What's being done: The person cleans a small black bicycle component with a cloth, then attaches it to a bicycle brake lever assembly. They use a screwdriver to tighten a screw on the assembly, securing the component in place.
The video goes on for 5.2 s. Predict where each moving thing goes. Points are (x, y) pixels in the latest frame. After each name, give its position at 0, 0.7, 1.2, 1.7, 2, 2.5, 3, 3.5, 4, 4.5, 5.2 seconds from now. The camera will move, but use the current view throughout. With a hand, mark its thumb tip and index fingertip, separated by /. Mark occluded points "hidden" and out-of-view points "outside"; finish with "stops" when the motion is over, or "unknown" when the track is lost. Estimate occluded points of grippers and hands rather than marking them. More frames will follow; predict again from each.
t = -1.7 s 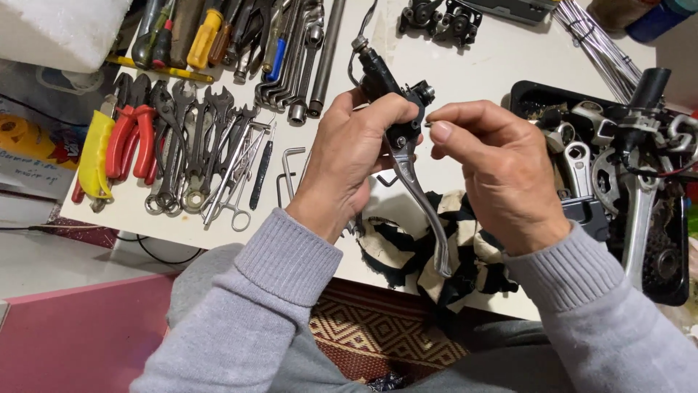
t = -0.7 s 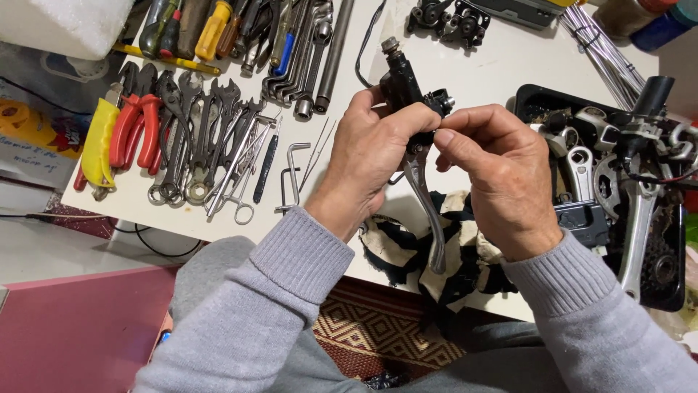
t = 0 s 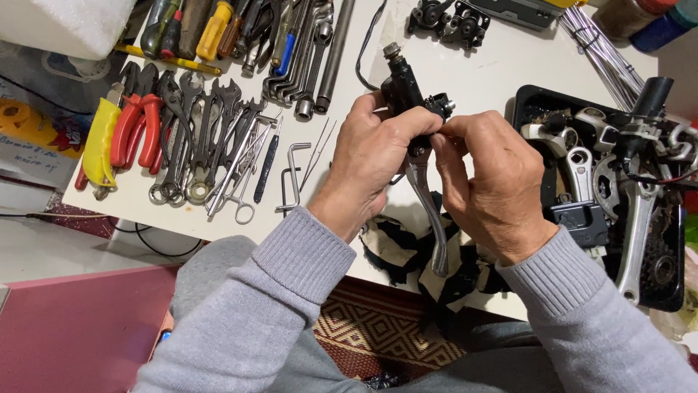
black brake lever assembly with silver lever: (418, 146) (420, 148) (421, 149) (420, 146) (419, 146) (418, 145) (418, 147) (418, 146) (397, 119) (369, 101) (394, 116)
left hand: (430, 123)/(413, 102) (432, 125)/(415, 104) (432, 125)/(418, 105) (430, 121)/(415, 105) (431, 124)/(416, 105) (430, 122)/(416, 104) (430, 124)/(413, 104) (430, 128)/(413, 103) (401, 90)/(394, 80) (368, 67)/(368, 63) (395, 83)/(392, 78)
right hand: (443, 137)/(447, 135) (445, 137)/(448, 139) (441, 132)/(446, 138) (447, 137)/(446, 135) (440, 133)/(450, 142) (441, 128)/(450, 139) (445, 137)/(446, 138) (442, 137)/(447, 138) (432, 176)/(425, 164) (438, 183)/(431, 172) (491, 280)/(504, 216)

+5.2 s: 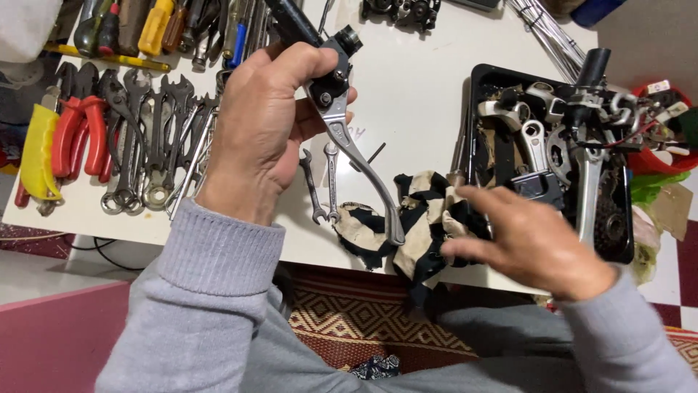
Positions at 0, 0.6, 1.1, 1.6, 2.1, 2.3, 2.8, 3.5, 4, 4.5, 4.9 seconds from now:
black brake lever assembly with silver lever: (329, 94) (367, 109) (368, 109) (367, 107) (361, 103) (357, 98) stops
wooden-handled screwdriver: (457, 172) (457, 172) (436, 157) (426, 156) (484, 137) (505, 173) (477, 209) (475, 208) (476, 209) stops
black and cream cloth: (417, 227) (397, 226) (383, 225) stops
left hand: (323, 59)/(323, 56) (370, 77)/(366, 69) (373, 76)/(371, 67) (371, 74)/(368, 65) (364, 70)/(357, 59) (361, 68)/(353, 57) (360, 67)/(350, 56) (363, 71)/(349, 55) (364, 79)/(337, 43) (369, 80)/(341, 45) (372, 84)/(342, 41)
right hand: (449, 248)/(456, 186) (448, 208)/(444, 189) (417, 200)/(441, 163) (419, 197)/(442, 176) (488, 197)/(488, 162) (528, 256)/(527, 195) (514, 294)/(524, 232) (511, 292)/(522, 232) (512, 293)/(525, 232) (519, 295)/(536, 234) (519, 295)/(535, 233)

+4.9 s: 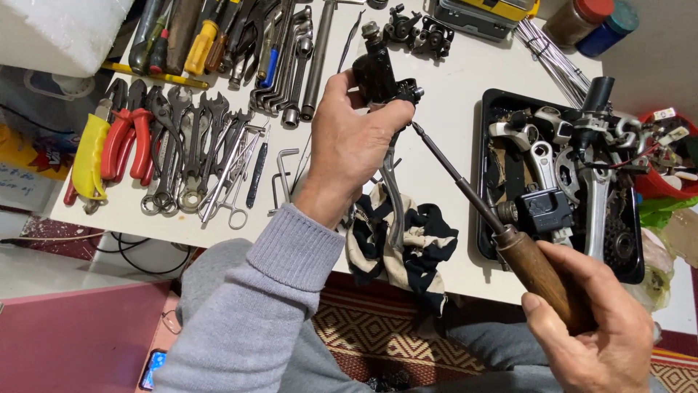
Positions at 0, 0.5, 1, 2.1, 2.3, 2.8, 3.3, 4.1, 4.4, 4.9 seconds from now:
black brake lever assembly with silver lever: (388, 126) (387, 120) (387, 113) (390, 115) (397, 115) (391, 111) (383, 110) (384, 110) (381, 113) (391, 115)
wooden-handled screwdriver: (497, 227) (496, 232) (511, 226) (512, 228) (511, 229) (496, 222) (487, 219) (485, 226) (473, 224) (483, 226)
left hand: (405, 113)/(378, 76) (405, 115)/(375, 73) (406, 113)/(376, 67) (409, 122)/(387, 64) (414, 124)/(397, 71) (407, 123)/(391, 68) (401, 124)/(385, 70) (399, 130)/(378, 66) (398, 127)/(375, 65) (405, 129)/(385, 69)
right hand: (533, 307)/(548, 251) (532, 307)/(548, 261) (547, 310)/(563, 251) (539, 286)/(559, 251) (548, 277)/(539, 250) (527, 277)/(525, 245) (517, 265)/(516, 251) (508, 272)/(518, 239) (508, 259)/(494, 257) (521, 261)/(499, 251)

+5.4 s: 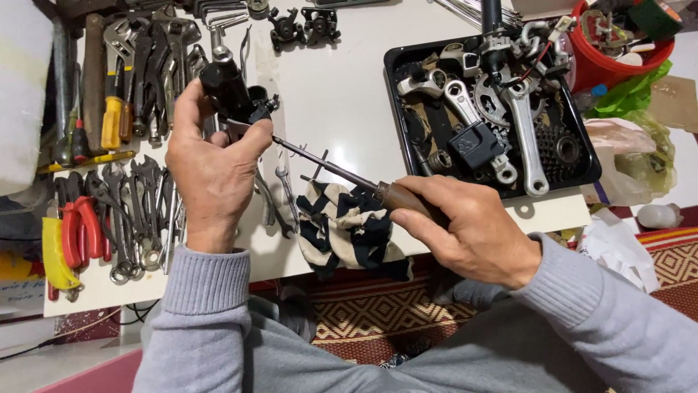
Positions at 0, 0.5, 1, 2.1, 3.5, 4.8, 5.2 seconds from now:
wooden-handled screwdriver: (373, 189) (371, 190) (377, 193) (378, 196) (367, 196) (381, 196) (389, 192)
left hand: (260, 124)/(213, 77) (260, 122)/(210, 74) (267, 125)/(217, 76) (258, 121)/(204, 67) (223, 109)/(208, 77) (237, 107)/(210, 69) (238, 111)/(212, 70)
right hand: (401, 218)/(394, 189) (400, 227)/(394, 192) (398, 218)/(396, 174) (417, 221)/(393, 191) (401, 228)/(388, 205) (420, 211)/(406, 217) (425, 209)/(409, 204)

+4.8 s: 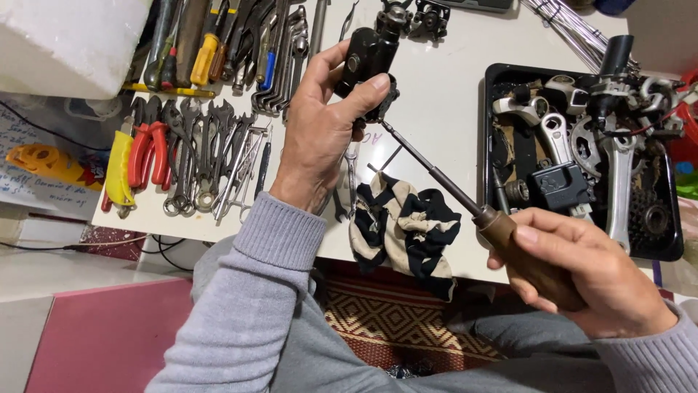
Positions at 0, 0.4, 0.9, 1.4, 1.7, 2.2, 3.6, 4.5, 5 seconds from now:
black brake lever assembly with silver lever: (369, 90) (367, 90) (364, 88) (364, 86) (363, 86) (360, 86) (369, 77) stops
wooden-handled screwdriver: (476, 212) (479, 210) (475, 208) (478, 207) (479, 205) (477, 205) (523, 193) (518, 199) (506, 202)
left hand: (378, 88)/(356, 43) (377, 91)/(357, 45) (370, 92)/(352, 44) (369, 91)/(349, 43) (369, 91)/(348, 44) (366, 92)/(347, 45) (397, 105)/(350, 42) (388, 98)/(343, 41) (387, 101)/(344, 43)
right hand: (519, 239)/(494, 239) (517, 237)/(494, 227) (519, 234)/(498, 250) (521, 236)/(509, 254) (509, 256)/(516, 237) (514, 242)/(501, 223) (568, 254)/(582, 193) (592, 220)/(556, 212) (544, 260)/(559, 211)

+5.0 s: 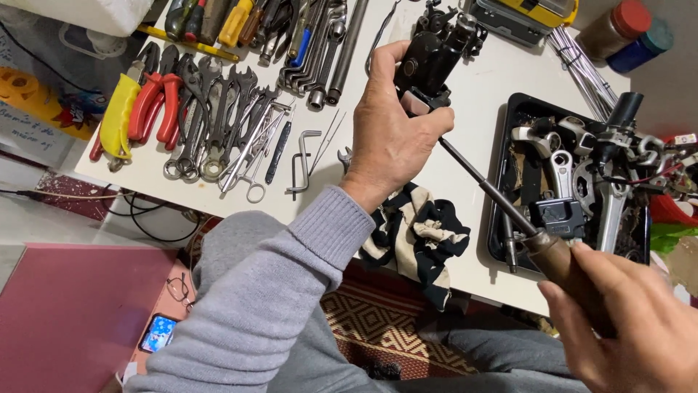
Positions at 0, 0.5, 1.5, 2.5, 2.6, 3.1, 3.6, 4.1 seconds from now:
wooden-handled screwdriver: (530, 231) (533, 229) (539, 236) (541, 233) (541, 232) (540, 231) (552, 231) (553, 234)
right hand: (557, 291)/(581, 249) (556, 295)/(585, 255) (572, 286)/(582, 247) (597, 268)/(566, 252) (582, 291)/(575, 255) (601, 273)/(581, 240) (598, 287)/(598, 243) (593, 288)/(599, 266)

